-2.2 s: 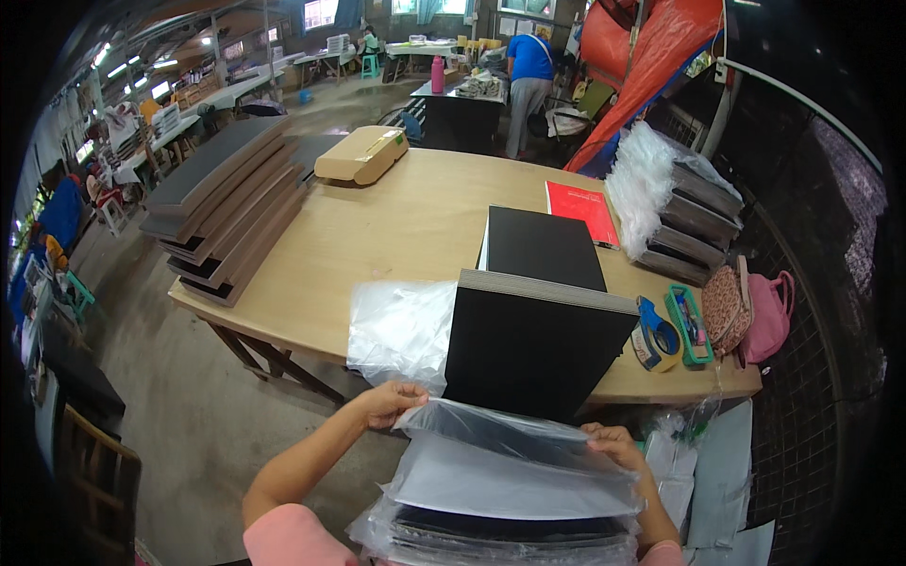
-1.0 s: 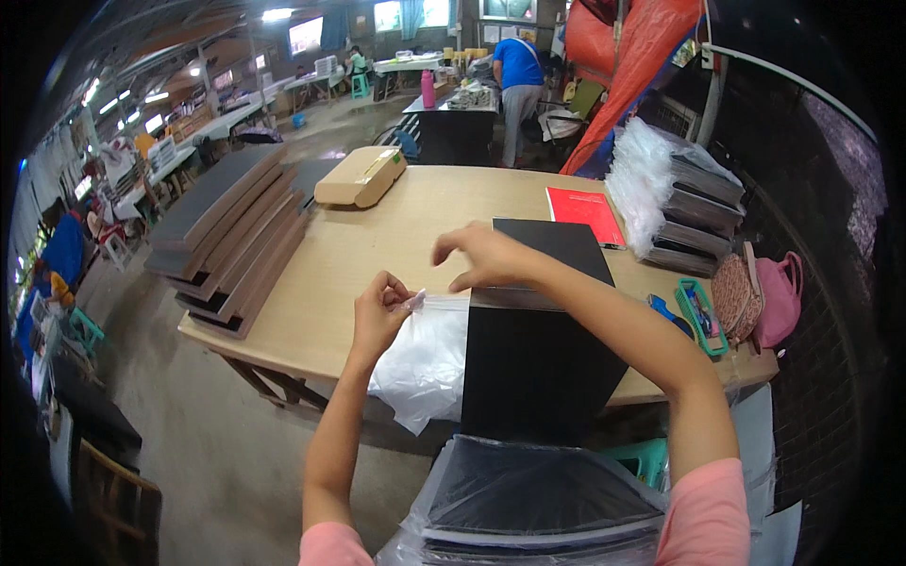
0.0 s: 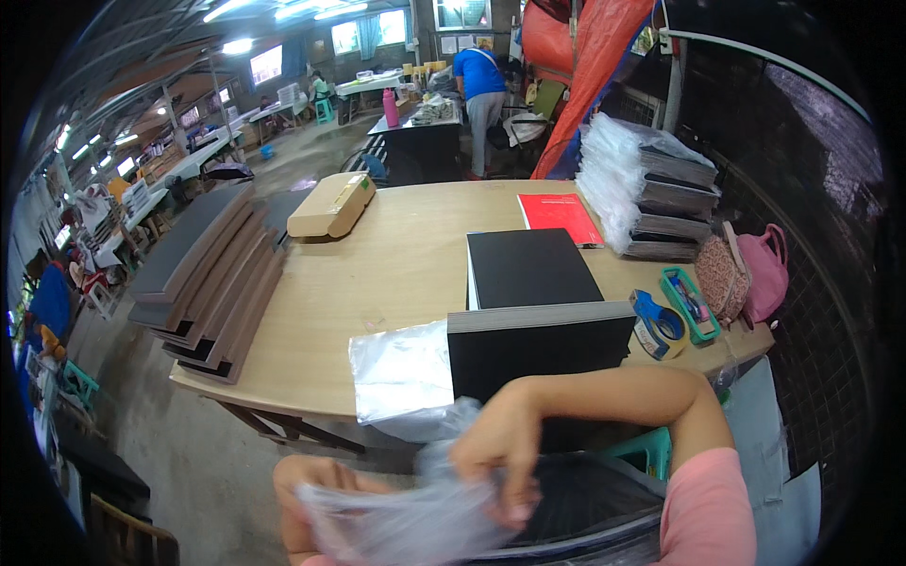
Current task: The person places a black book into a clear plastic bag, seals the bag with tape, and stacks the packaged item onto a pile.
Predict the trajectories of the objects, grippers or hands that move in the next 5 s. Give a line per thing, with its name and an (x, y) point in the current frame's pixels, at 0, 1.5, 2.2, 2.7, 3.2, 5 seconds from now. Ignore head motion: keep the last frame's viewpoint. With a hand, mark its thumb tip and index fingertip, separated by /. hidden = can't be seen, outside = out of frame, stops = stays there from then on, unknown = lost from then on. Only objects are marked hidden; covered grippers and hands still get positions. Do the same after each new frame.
clear plastic bag: (403, 516) (552, 421) (541, 492) (539, 501) stops
clear plastic bag: (402, 371) (402, 371) (402, 371) (402, 371) (415, 382) (527, 533)
black and white book cover: (538, 361) (553, 431) (541, 492) (539, 501) stops
left hand: (319, 526)/(360, 528) (454, 425)/(458, 427) (444, 456)/(439, 456) (397, 397)/(395, 387) (402, 323)/(380, 333) (434, 532)/(493, 535)
right hand: (521, 524)/(515, 516) (651, 384)/(646, 386) (588, 460)/(588, 460) (610, 450)/(619, 447) (419, 324)/(408, 311) (560, 495)/(542, 503)

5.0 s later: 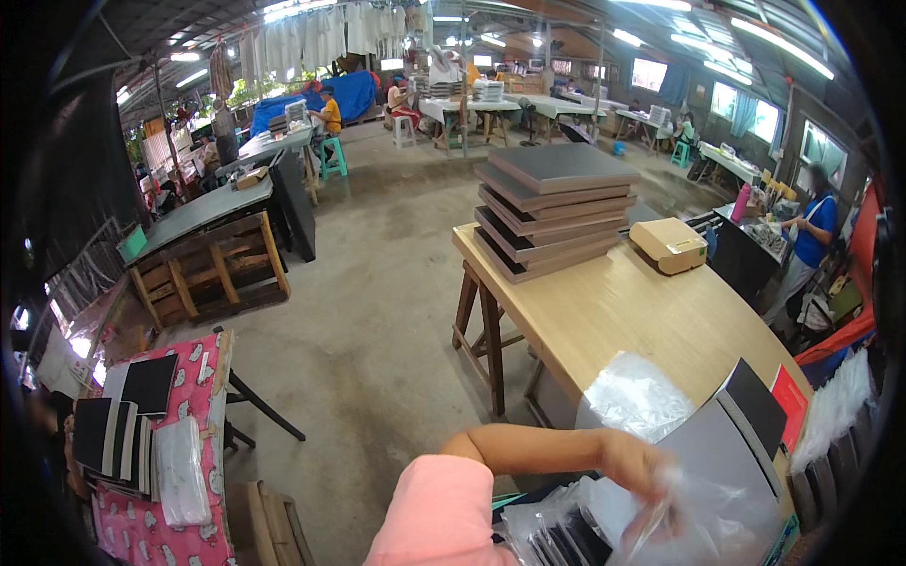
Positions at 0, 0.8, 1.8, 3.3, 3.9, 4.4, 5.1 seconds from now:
clear plastic bag: (694, 521) (709, 484) (676, 519) (599, 558) stops
clear plastic bag: (634, 396) (634, 396) (634, 396) (626, 418) (635, 410) (687, 498) (706, 501)
black and white book cover: (701, 460) (701, 460) (664, 524) (609, 557) stops
left hand: (659, 477)/(656, 517) (677, 388)/(686, 419) (643, 449)/(638, 455) (644, 368)/(639, 362) (645, 411)/(633, 418) (644, 408)/(642, 442) (685, 449)/(690, 433)
right hand: (664, 548)/(656, 541) outside/(739, 556) outside (762, 525)/(768, 521) (671, 392)/(669, 391) (768, 533)/(741, 538) (742, 557)/(742, 559)

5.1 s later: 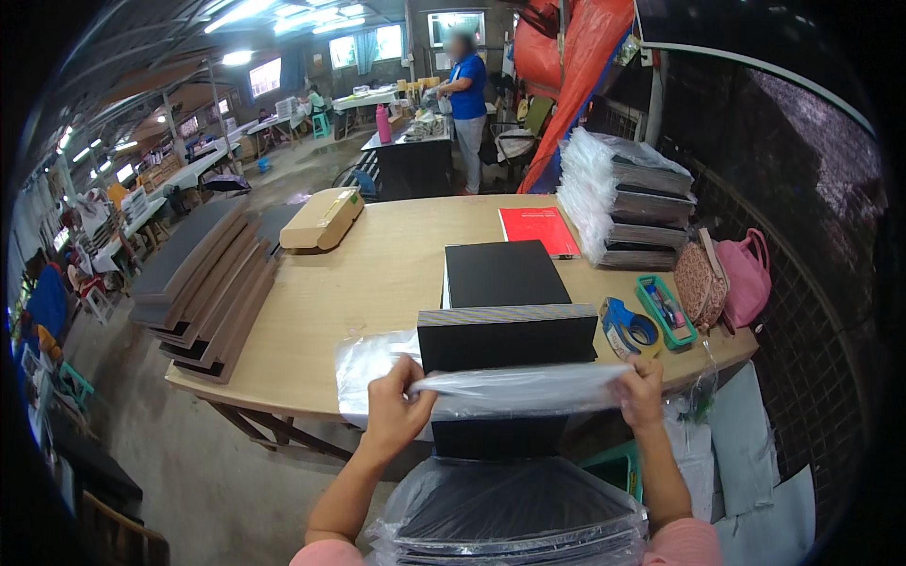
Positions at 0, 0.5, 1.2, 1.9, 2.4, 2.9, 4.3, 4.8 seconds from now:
clear plastic bag: (521, 389) (508, 408) (514, 487) (492, 488) stops
clear plastic bag: (371, 365) (371, 365) (371, 365) (373, 381) (372, 363) (373, 360) (420, 433) (487, 470)
black and white book cover: (505, 361) (511, 425) (514, 487) (492, 488) stops
left hand: (437, 391)/(425, 377) (418, 396)/(427, 401) (408, 447)/(401, 449) (353, 320)/(352, 320) (374, 317)/(360, 306) (370, 316)/(352, 290) (328, 424)/(365, 420) (443, 442)/(466, 468)
right hand: (622, 378)/(626, 378) (607, 395)/(596, 395) (568, 461)/(567, 464) (496, 342)/(505, 332) (390, 318)/(390, 307) (390, 319)/(388, 315) (571, 501)/(543, 489) (652, 456)/(638, 465)

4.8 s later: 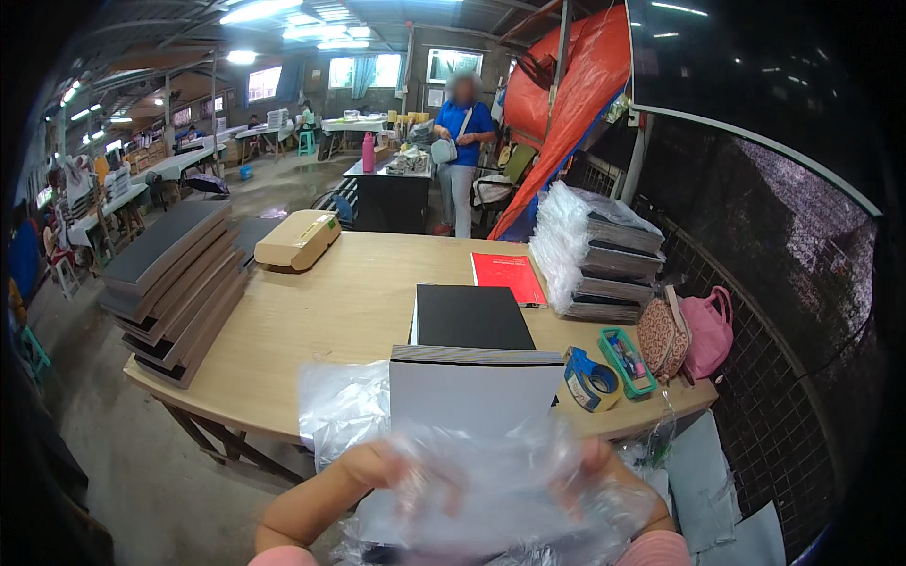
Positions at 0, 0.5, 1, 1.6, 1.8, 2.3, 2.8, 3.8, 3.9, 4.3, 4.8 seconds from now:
clear plastic bag: (495, 481) (447, 447) (477, 428) (464, 489) (470, 519) (464, 523) (472, 525) (448, 525) stops
black and white book cover: (471, 403) (471, 403) (461, 450) (459, 486) (467, 518) (466, 523) (475, 525) (451, 525) stops
left hand: (413, 471)/(432, 498) (343, 381)/(363, 407) (383, 432)/(393, 417) (380, 462)/(383, 467) (385, 485)/(386, 487) (390, 488)/(389, 488) (290, 421)/(289, 418) (333, 354)/(322, 333) (333, 357)/(322, 336) (337, 351)/(327, 330) (341, 359)/(317, 328)
right hand: (613, 491)/(599, 500) (573, 506)/(566, 508) (581, 402)/(576, 389) (541, 484)/(536, 488) (520, 495)/(517, 498) (523, 486)/(518, 489) (527, 491)/(529, 490) (357, 350)/(354, 343) (363, 339)/(359, 332) (353, 351)/(347, 341) (353, 350)/(348, 344)

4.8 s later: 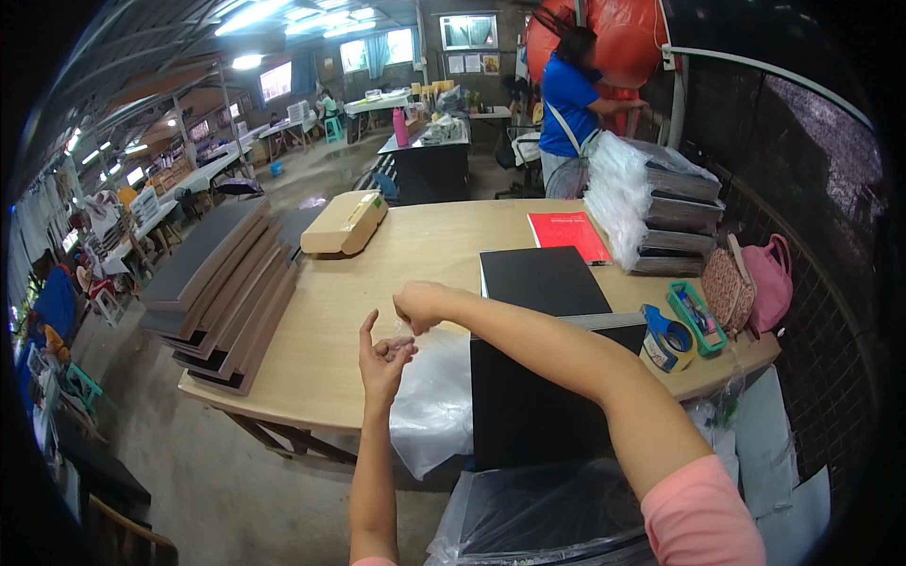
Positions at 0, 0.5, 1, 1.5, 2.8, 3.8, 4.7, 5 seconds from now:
clear plastic bag: (430, 396) (426, 400) (520, 454) (641, 446) (607, 432) (548, 495) (570, 537) (554, 539)
black and white book cover: (538, 408) (538, 408) (538, 408) (538, 408) (579, 421) (552, 494) (571, 539) (554, 539)
left hand: (414, 343)/(383, 313) (375, 390)/(395, 401) (314, 412)/(347, 379) (504, 458)/(527, 442) (466, 436)/(492, 409) (464, 460)/(469, 471) (503, 551)/(501, 537) (486, 496)/(492, 484)
right hand: (424, 331)/(418, 325) (390, 374)/(392, 370) (617, 482)/(575, 486) (685, 431)/(654, 439) (661, 399)/(661, 376) (593, 464)/(596, 471) (664, 523)/(653, 520) (594, 488)/(584, 479)

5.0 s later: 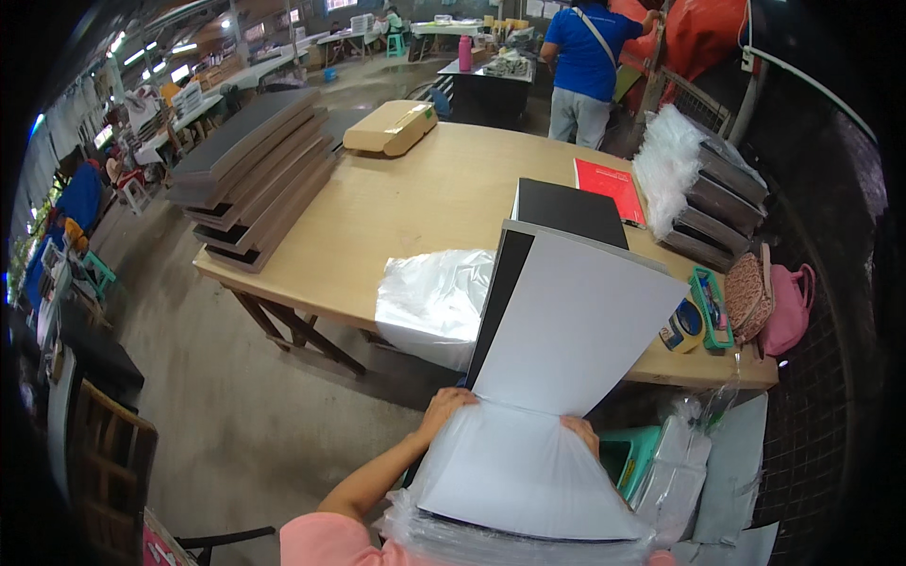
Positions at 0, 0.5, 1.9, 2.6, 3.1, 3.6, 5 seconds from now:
clear plastic bag: (521, 474) (514, 430) (514, 430) (514, 430) (514, 430) (514, 430) hidden
clear plastic bag: (432, 301) (432, 301) (435, 290) (435, 289) (387, 352) (630, 386) (523, 459)
black and white book cover: (521, 474) (514, 430) (514, 430) (514, 430) (514, 430) (514, 430) hidden
black and white book cover: (569, 325) (569, 325) (569, 325) (569, 325) (569, 325) (569, 325) (525, 459)
left hand: (468, 417)/(476, 407) (430, 290)/(428, 273) (421, 233)/(411, 215) (410, 238)/(411, 229) (280, 307)/(332, 312) (479, 394)/(515, 400) (453, 388)/(456, 389)
right hand: (570, 444)/(564, 431) (563, 397)/(551, 371) (441, 229)/(437, 228) (439, 221)/(438, 219) (483, 425)/(477, 422) (687, 398)/(668, 414) (588, 432)/(588, 433)

